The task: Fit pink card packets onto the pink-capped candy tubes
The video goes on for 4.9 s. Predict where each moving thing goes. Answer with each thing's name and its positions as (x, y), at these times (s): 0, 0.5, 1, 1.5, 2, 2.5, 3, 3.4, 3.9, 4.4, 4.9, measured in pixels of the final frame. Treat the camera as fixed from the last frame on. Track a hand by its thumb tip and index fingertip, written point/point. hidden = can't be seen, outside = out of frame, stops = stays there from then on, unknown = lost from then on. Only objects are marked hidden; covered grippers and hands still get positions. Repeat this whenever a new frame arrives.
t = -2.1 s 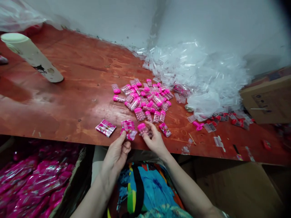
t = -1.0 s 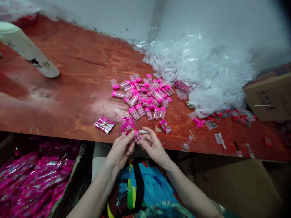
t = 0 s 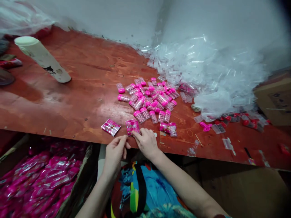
pink-capped candy tube: (154, 117) (154, 117) (154, 117) (152, 115) (150, 134) (151, 138) (149, 140) (147, 142) (148, 142) (149, 144) (147, 141)
pink printed packet sleeve: (135, 127) (136, 131) (141, 136) (136, 132) (136, 128) (138, 131) (141, 132) (139, 130) (143, 131) (144, 133) (141, 132)
left hand: (128, 135)/(129, 138) (137, 135)/(136, 141) (145, 135)/(142, 143) (135, 130)/(133, 137) (134, 128)/(132, 132) (136, 129)/(134, 136) (138, 131)/(139, 143) (145, 135)/(149, 144) (146, 136)/(149, 145) (147, 137)/(149, 148) (147, 138)/(148, 145)
right hand: (133, 136)/(131, 132) (142, 135)/(142, 127) (146, 136)/(141, 134) (151, 118)/(153, 114) (154, 129)/(147, 130) (154, 136)/(150, 135) (151, 138)/(148, 136) (150, 140)/(146, 133) (150, 141)/(148, 133) (152, 140)/(149, 133) (148, 142)/(147, 133)

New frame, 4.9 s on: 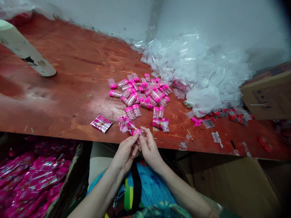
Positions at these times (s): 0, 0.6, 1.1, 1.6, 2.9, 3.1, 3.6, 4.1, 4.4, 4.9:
pink-capped candy tube: (138, 137) (139, 134) (138, 132) (151, 125) (146, 126) stops
pink printed packet sleeve: (132, 128) (134, 128) (137, 130) (150, 124) (146, 126) stops
pink printed packet sleeve: hidden hidden hidden hidden (130, 129) (131, 129) (129, 127) (124, 126) (121, 126) (119, 126)
left hand: (139, 133)/(140, 141) (139, 133)/(141, 142) (141, 134)/(143, 144) (128, 131)/(132, 135) (126, 130)/(122, 124) (132, 130)/(132, 137) (131, 129)/(130, 137) (125, 125)/(123, 133) (122, 126)/(122, 133) (118, 123)/(118, 132)
right hand: (140, 138)/(139, 129) (143, 135)/(140, 129) (142, 137)/(140, 129) (149, 129)/(151, 119) (141, 130)/(141, 122) (136, 133)/(135, 126) (137, 129)/(134, 124) (139, 123)/(139, 123) (135, 110)/(135, 107) (134, 118)/(134, 110)

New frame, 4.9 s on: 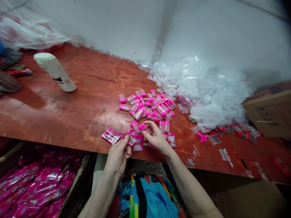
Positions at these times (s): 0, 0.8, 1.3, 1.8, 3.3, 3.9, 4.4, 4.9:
pink-capped candy tube: (145, 128) (146, 147) (144, 145) (144, 144) (140, 147) (138, 148) (139, 146) (141, 147)
pink printed packet sleeve: (130, 139) (137, 141) (139, 142) (137, 139) (135, 140) (129, 143) (135, 142) (136, 142)
left hand: (130, 136)/(129, 144) (135, 137)/(133, 144) (138, 139)/(139, 148) (143, 143)/(143, 154) (140, 143)/(140, 151) (135, 141)/(137, 150) (140, 143)/(140, 152) (141, 150)/(144, 161)
right hand: (144, 131)/(143, 124) (141, 149)/(144, 142) (142, 151)/(143, 141) (141, 151)/(144, 139) (141, 153)/(142, 140) (139, 157)/(141, 142) (139, 155)/(141, 141) (144, 153)/(143, 140)

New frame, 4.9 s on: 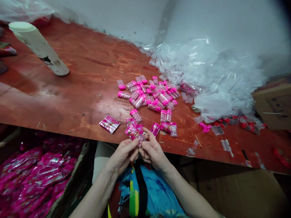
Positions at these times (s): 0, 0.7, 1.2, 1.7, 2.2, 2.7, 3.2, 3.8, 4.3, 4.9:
pink-capped candy tube: (140, 136) (143, 135) (167, 118) stops
pink printed packet sleeve: (135, 131) (141, 133) (167, 118) stops
pink-capped candy tube: (136, 116) (136, 116) (136, 116) (136, 116) (136, 116) (134, 114) (145, 127) (139, 140) (140, 139) (141, 141)
pink printed packet sleeve: hidden hidden (138, 131) (132, 139) (140, 136) (130, 137) (124, 131) (129, 132) stops
left hand: (140, 139)/(143, 150) (146, 138)/(147, 150) (146, 143)/(146, 136) (135, 141)/(137, 154) (142, 140)/(141, 143) (133, 134)/(129, 142) (125, 127)/(122, 131) (129, 128)/(130, 132) (137, 132)/(139, 142) (142, 135)/(141, 143)
right hand: (143, 142)/(143, 129) (147, 143)/(145, 130) (160, 140)/(161, 130) (141, 150)/(135, 144) (143, 135)/(142, 125) (136, 114)/(135, 111) (146, 123)/(146, 117) (140, 140)/(141, 131) (140, 145)/(142, 130) (139, 148)/(138, 131)

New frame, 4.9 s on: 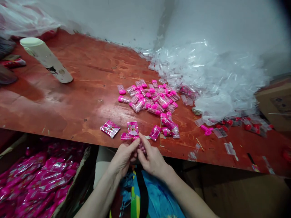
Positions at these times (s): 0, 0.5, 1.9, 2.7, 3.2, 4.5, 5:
pink-capped candy tube: (141, 145) (137, 144) (149, 136) (144, 149) (143, 145) (144, 144) (179, 126)
pink printed packet sleeve: (129, 137) (125, 135) (139, 145) (135, 142) (136, 138) (143, 141) (179, 125)
left hand: (142, 139)/(141, 147) (135, 135)/(139, 143) (141, 142)/(140, 150) (134, 137)/(135, 148) (142, 142)/(144, 149) (152, 150)/(152, 158) (154, 137)/(152, 129)
right hand: (138, 153)/(138, 136) (140, 148)/(138, 135) (146, 140)/(149, 128) (147, 148)/(144, 138) (141, 154)/(143, 138) (150, 147)/(145, 139) (183, 132)/(184, 124)

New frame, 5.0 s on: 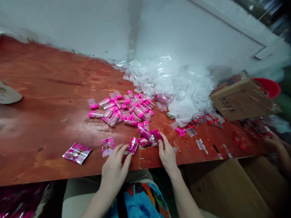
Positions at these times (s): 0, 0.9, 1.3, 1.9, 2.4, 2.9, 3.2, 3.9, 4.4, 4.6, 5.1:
pink-capped candy tube: (133, 145) (153, 140) (145, 146) outside hidden hidden hidden hidden hidden hidden hidden
pink printed packet sleeve: (133, 145) (153, 140) (145, 146) outside hidden hidden hidden hidden hidden hidden hidden
pink-capped candy tube: (156, 135) (159, 135) (152, 141) (42, 195) hidden hidden hidden hidden hidden hidden hidden
pink printed packet sleeve: (156, 134) (159, 134) (152, 140) (41, 194) hidden hidden hidden hidden hidden hidden hidden
pink printed packet sleeve: (107, 147) (107, 147) (107, 147) (107, 147) (107, 147) (107, 147) (108, 148) (108, 149) (107, 154) (108, 154) (115, 152)
left hand: (130, 154)/(129, 145) (150, 147)/(149, 130) (144, 156)/(146, 139) outside outside (99, 183)/(102, 175) (113, 170)/(116, 165) (112, 157)/(110, 165) (107, 156)/(105, 167) (109, 156)/(108, 165) (117, 155)/(116, 166)
right hand: (160, 141)/(160, 133) (160, 138)/(162, 133) (152, 145)/(153, 140) (30, 214)/(40, 193) outside (123, 168)/(119, 168) (113, 154)/(111, 145) (115, 154)/(113, 146) (124, 148)/(121, 143) (121, 150)/(119, 143) (121, 154)/(115, 148)

